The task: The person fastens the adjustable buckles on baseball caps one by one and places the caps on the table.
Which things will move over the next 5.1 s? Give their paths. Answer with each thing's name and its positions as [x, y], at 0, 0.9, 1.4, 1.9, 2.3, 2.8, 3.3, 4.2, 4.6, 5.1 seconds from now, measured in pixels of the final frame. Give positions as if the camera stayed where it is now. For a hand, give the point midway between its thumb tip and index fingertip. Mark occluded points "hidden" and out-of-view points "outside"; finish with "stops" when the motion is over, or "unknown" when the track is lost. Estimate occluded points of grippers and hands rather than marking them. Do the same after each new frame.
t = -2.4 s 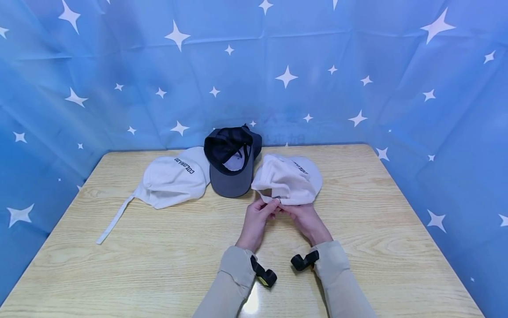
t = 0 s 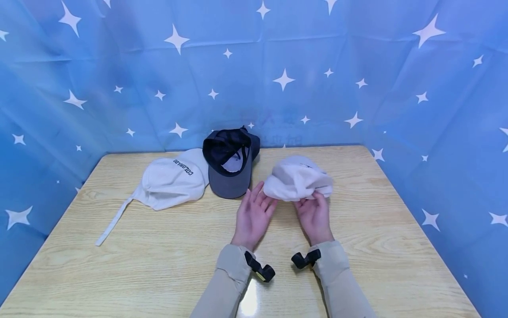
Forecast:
white baseball cap with black lettering: [298, 178] [330, 180] [338, 178] [335, 179] [330, 178] [330, 178] [329, 180] [322, 181] stops
left hand: [263, 187] [305, 190] [318, 191] [317, 190] [312, 190] [312, 190] [310, 190] [302, 191] [288, 206] [233, 196]

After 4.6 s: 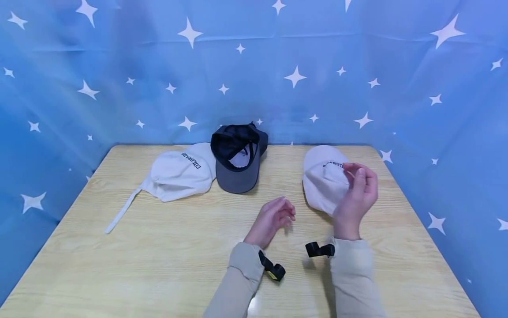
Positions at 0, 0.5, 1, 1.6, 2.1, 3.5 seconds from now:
dark gray baseball cap: [238, 157] [238, 157] [238, 157] [238, 157] [241, 158] [256, 155]
left hand: [295, 204] [240, 191] [221, 182] [221, 179] [221, 179] [242, 187]
right hand: [364, 167] [296, 172] [280, 177] [266, 173] [267, 176] [278, 188]

